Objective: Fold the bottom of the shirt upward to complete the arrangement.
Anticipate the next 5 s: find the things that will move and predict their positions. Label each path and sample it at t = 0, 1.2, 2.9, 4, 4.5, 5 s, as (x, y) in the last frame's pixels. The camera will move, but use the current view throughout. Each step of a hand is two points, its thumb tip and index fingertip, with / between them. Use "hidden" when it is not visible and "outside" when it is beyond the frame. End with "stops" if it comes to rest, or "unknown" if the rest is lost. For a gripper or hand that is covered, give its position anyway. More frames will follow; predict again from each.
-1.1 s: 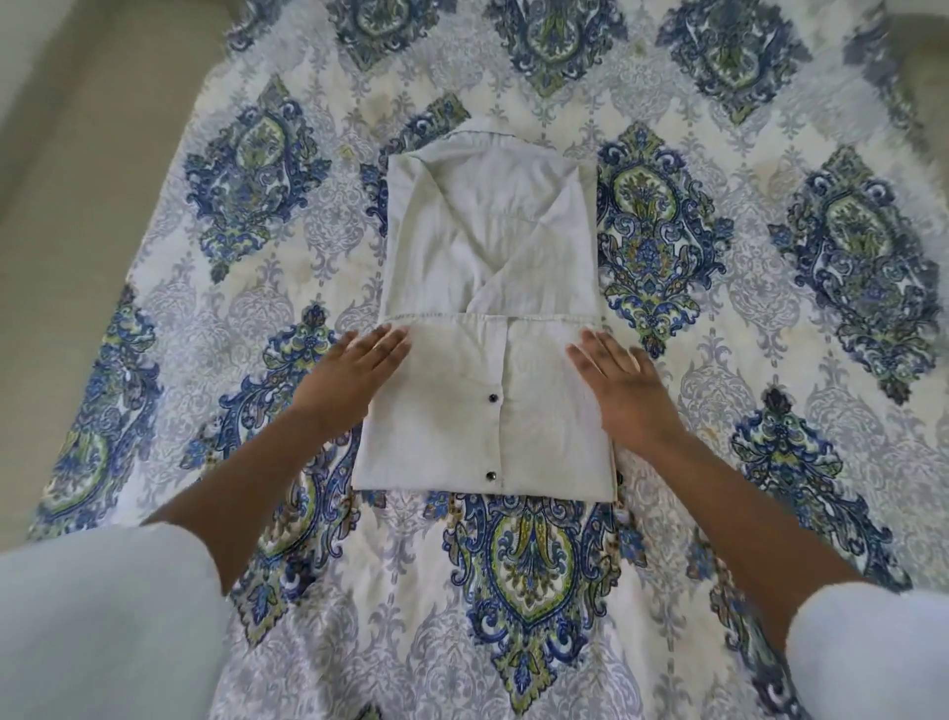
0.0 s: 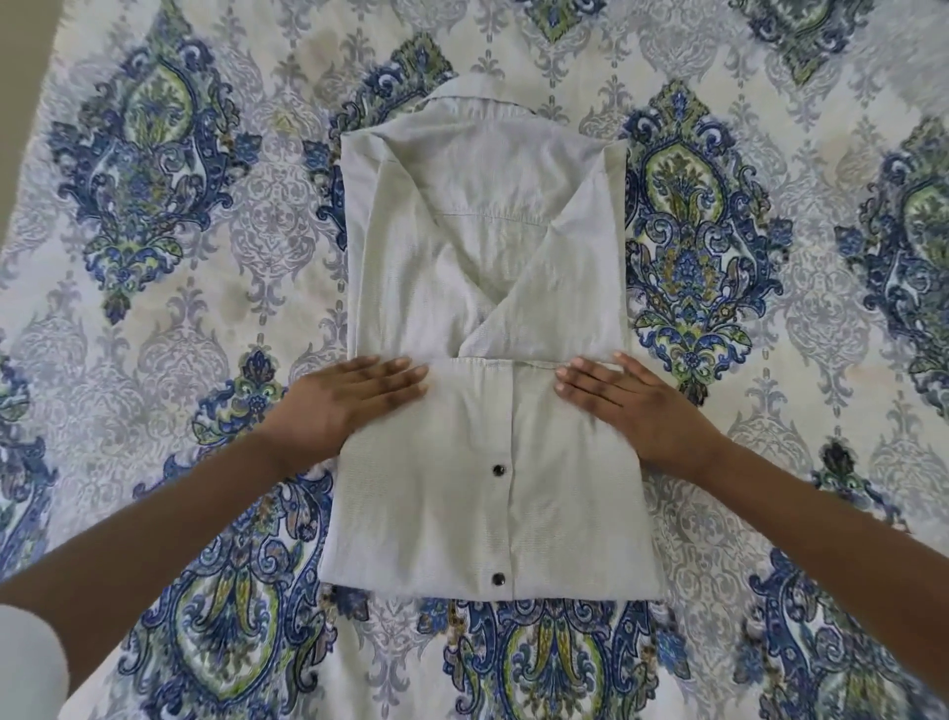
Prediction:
white button-up shirt: (489, 349) (489, 219) (489, 210) (670, 123) (524, 441) (518, 436)
left hand: (391, 401)/(425, 385) (372, 253)/(364, 262) (567, 146)/(534, 173) unknown
right hand: (608, 413)/(560, 381) (588, 280)/(600, 285) (574, 243)/(579, 221) (498, 63)/(455, 72) (378, 478)/(395, 407) (476, 463)/(445, 424)

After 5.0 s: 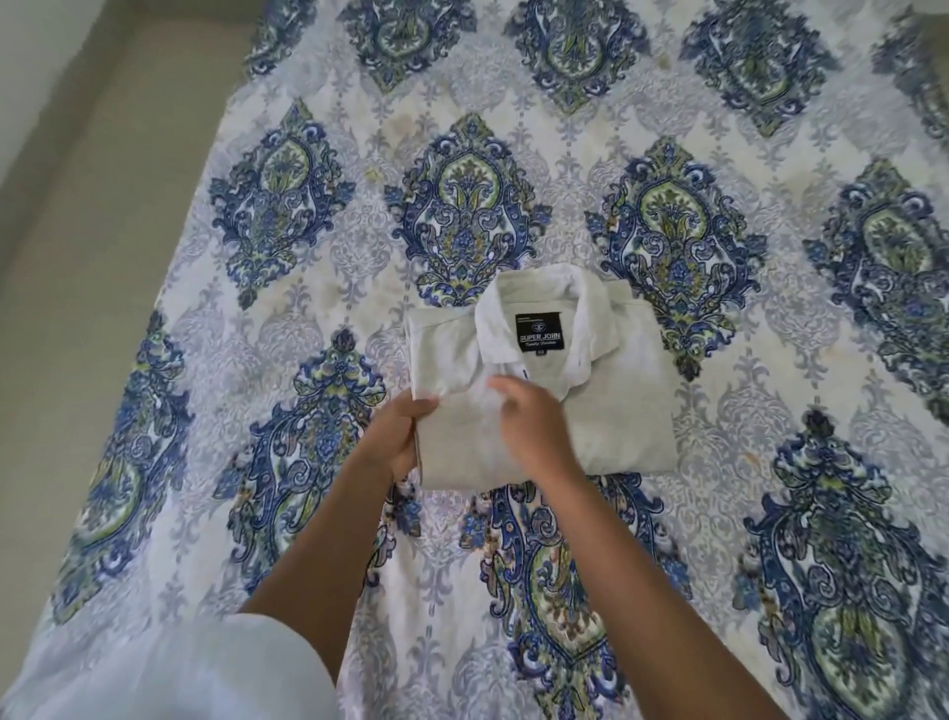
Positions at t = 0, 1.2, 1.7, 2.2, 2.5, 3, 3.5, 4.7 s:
white button-up shirt: (541, 386) (538, 392) (532, 385) (534, 385) (546, 408) (734, 628) outside outside
left hand: (440, 405)/(452, 389) (424, 325)/(416, 323) (411, 334)/(405, 324) (461, 419)/(448, 407) (461, 428)/(446, 411) (621, 638)/(596, 575) outside (880, 689)/(866, 677)
right hand: (509, 396)/(485, 372) (627, 304)/(637, 297) (618, 299)/(622, 290) (613, 368)/(617, 368) (643, 399)/(646, 384) (884, 649)/(900, 634) outside outside

